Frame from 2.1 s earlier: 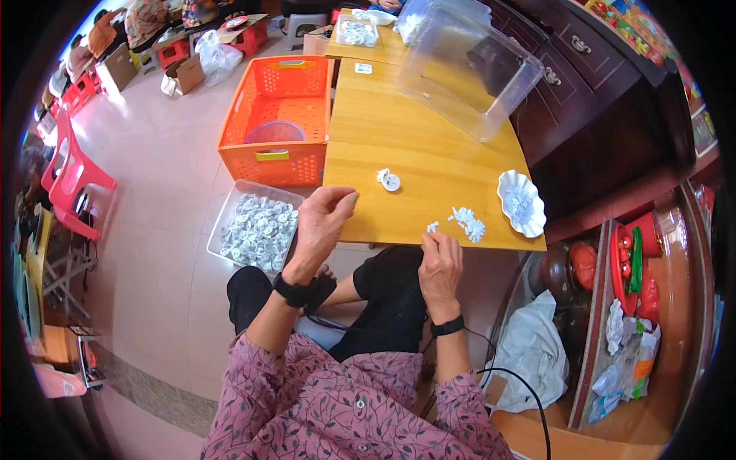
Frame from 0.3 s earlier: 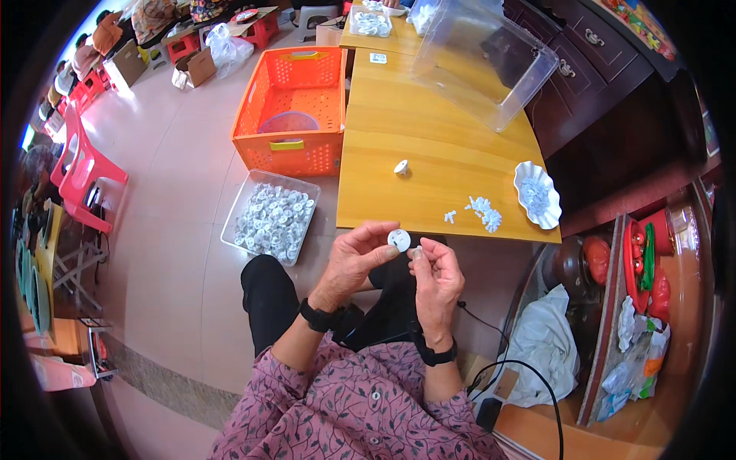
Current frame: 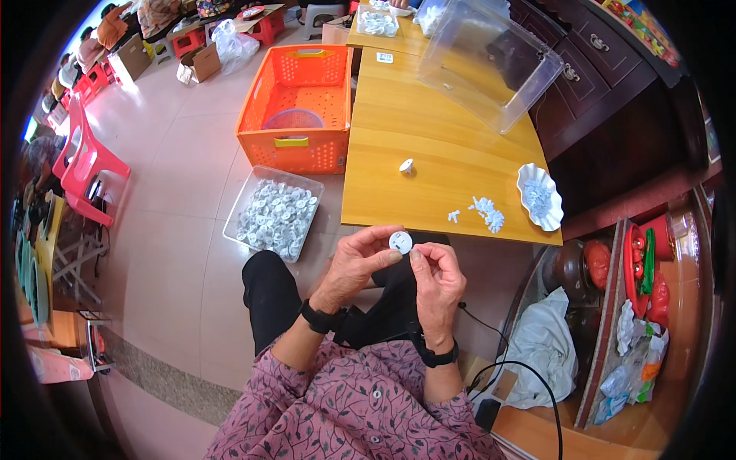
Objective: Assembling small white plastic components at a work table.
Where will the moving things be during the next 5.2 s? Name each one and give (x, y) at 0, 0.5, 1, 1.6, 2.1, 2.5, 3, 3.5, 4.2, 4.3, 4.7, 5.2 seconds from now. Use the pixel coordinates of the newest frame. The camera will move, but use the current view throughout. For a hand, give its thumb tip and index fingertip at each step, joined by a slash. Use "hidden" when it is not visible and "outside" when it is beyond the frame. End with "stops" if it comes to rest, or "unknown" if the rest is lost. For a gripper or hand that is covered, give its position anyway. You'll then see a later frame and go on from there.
white round plastic cap: (400, 243) (399, 247) (399, 247) (398, 247) (397, 248) (396, 250) (392, 253) (388, 254) (382, 254) stops
left hand: (396, 254)/(399, 228) (390, 252)/(397, 232) (391, 253)/(398, 234) (392, 256)/(397, 234) (392, 258)/(397, 236) (392, 261)/(396, 237) (392, 264)/(396, 241) (390, 266)/(395, 246) (386, 266)/(390, 246) stops
right hand: (416, 252)/(419, 248) (416, 253)/(418, 252) (413, 254)/(416, 252) (408, 254)/(414, 253) (407, 253)/(414, 255) (404, 255)/(412, 256) (405, 257)/(411, 258) (399, 258)/(406, 261) (395, 256)/(402, 259) stops

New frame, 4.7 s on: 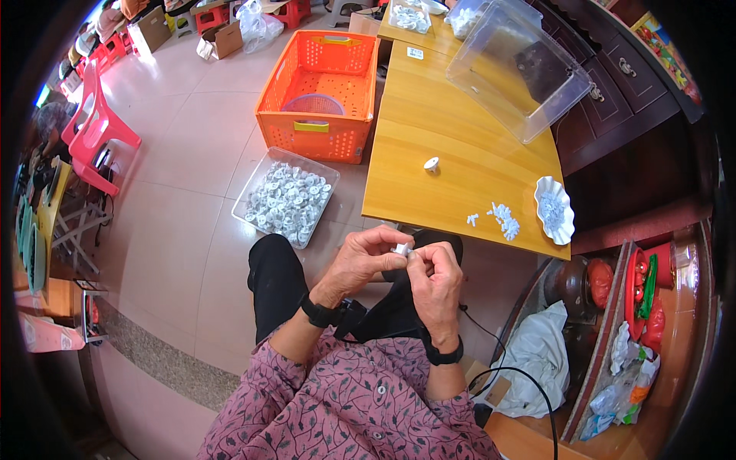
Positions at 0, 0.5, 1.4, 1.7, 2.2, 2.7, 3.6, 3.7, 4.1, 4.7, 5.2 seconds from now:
white round plastic cap: (403, 250) (400, 249) (400, 250) (399, 249) (398, 250) (402, 250) (300, 191) hidden hidden hidden hidden
white round plastic cap: (431, 164) (431, 164) (431, 164) (431, 164) (431, 164) (431, 164) (431, 164) (431, 164) (431, 164) (403, 210) (404, 238)
left hand: (403, 261)/(409, 242) (401, 261)/(406, 243) (403, 260)/(408, 241) (402, 258)/(406, 241) (398, 258)/(403, 242) (392, 251)/(404, 239) (296, 191)/(299, 184) (282, 186)/(278, 186) (333, 197)/(335, 191) (392, 222)/(391, 205) (407, 240)/(411, 230)
right hand: (412, 254)/(418, 258) (411, 253)/(415, 257) (409, 253)/(412, 255) (406, 252)/(409, 256) (405, 254)/(409, 257) (412, 252)/(414, 252) (406, 255)/(408, 256) (406, 252)/(408, 253) (439, 190)/(441, 171) (410, 215)/(411, 206) (453, 238)/(458, 227)

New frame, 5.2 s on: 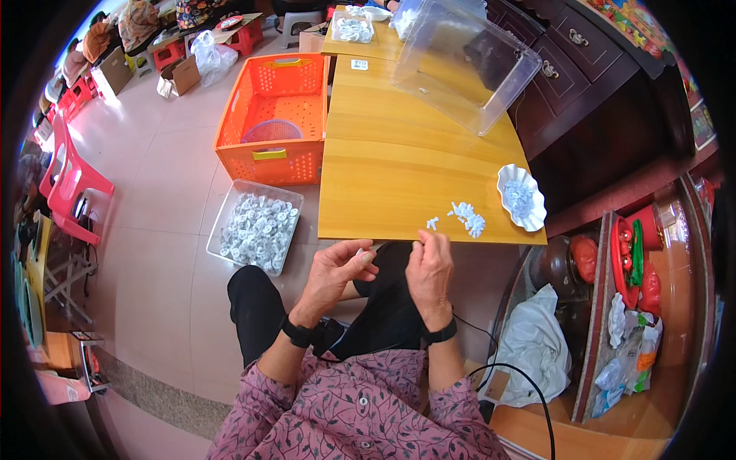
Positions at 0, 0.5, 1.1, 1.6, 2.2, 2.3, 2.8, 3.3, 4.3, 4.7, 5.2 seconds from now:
white round plastic cap: (362, 254) (360, 258) hidden hidden (346, 265) (348, 265) (365, 276) (361, 273) (354, 267) stops
small white plastic pin: (429, 224) (415, 230) hidden hidden (387, 261) (384, 265) hidden hidden hidden hidden (369, 272)
left hand: (366, 256)/(371, 245) (362, 256)/(367, 247) (356, 253)/(367, 247) (352, 255)/(365, 250) (339, 249)/(359, 247) (341, 250)/(361, 246) (363, 264)/(373, 265) (358, 261)/(366, 265) (362, 268)/(370, 252) (366, 272)/(369, 248) (351, 270)/(359, 250)
right hand: (415, 245)/(417, 233) (421, 244)/(421, 231) (412, 243)/(416, 232) (400, 247)/(404, 247) (390, 261)/(391, 264) (388, 265)/(388, 268) (377, 270)/(379, 271) (371, 267)/(373, 266) (384, 264)/(379, 259) (383, 267)/(379, 262) (375, 274)/(381, 264)

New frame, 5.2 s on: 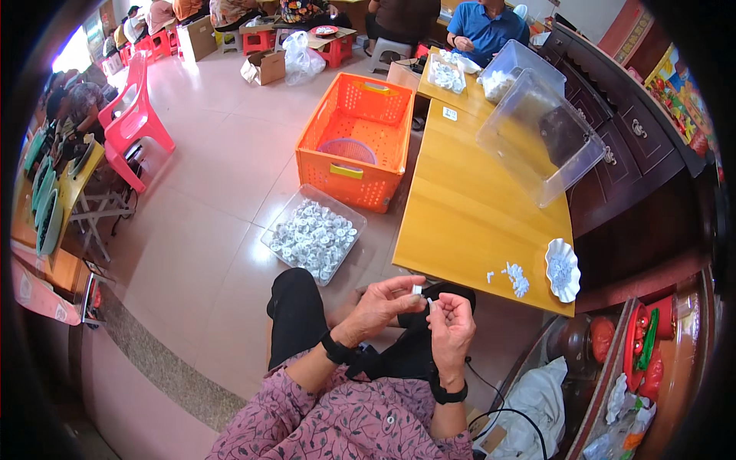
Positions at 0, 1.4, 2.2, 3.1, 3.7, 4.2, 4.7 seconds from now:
left hand: (414, 296)/(423, 280) (408, 297)/(418, 277) (404, 291)/(415, 280) (395, 283)/(410, 280) (403, 298)/(411, 281) (408, 308)/(415, 287) (404, 297)/(414, 284)

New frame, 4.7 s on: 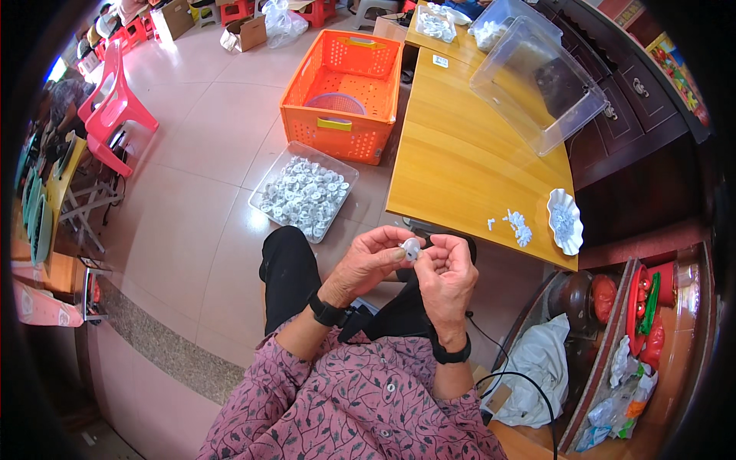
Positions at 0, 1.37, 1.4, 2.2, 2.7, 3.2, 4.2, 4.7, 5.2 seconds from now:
left hand: (400, 250)/(410, 235) (401, 255)/(409, 236) (402, 255)/(410, 236) (399, 250)/(408, 231) (400, 254)/(408, 233) (403, 257)/(411, 236) (408, 248)/(411, 252) (405, 245)/(410, 247) (403, 242)/(413, 241)
right hand: (422, 250)/(434, 241) (421, 250)/(432, 240) (421, 250)/(432, 240) (422, 251)/(428, 245) (420, 249)/(425, 242) (418, 250)/(424, 243) (419, 252)/(426, 245) (415, 254)/(418, 253) (418, 249)/(421, 253)

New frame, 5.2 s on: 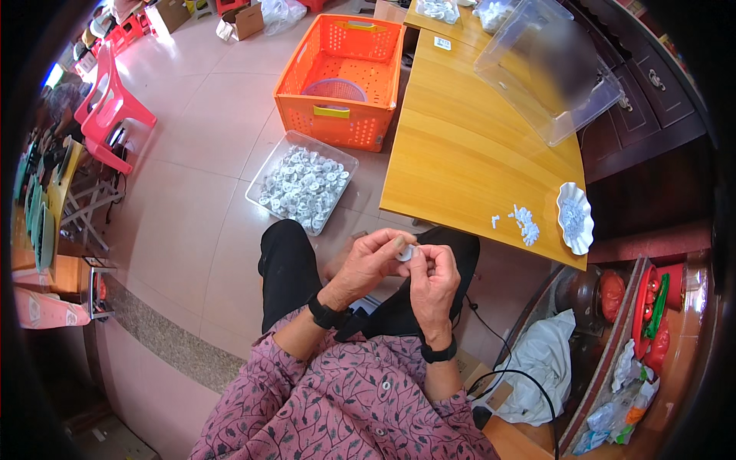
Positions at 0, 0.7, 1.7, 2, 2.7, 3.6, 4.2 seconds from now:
white round plastic cap: (405, 253) (408, 248) (407, 252) (403, 253) (401, 253) (401, 250) (333, 206)
left hand: (398, 242)/(409, 240) (401, 254)/(411, 232) (403, 264)/(409, 240) (401, 267)/(407, 244) (402, 266)/(407, 246) (395, 253)/(406, 241) (325, 204)/(334, 196)

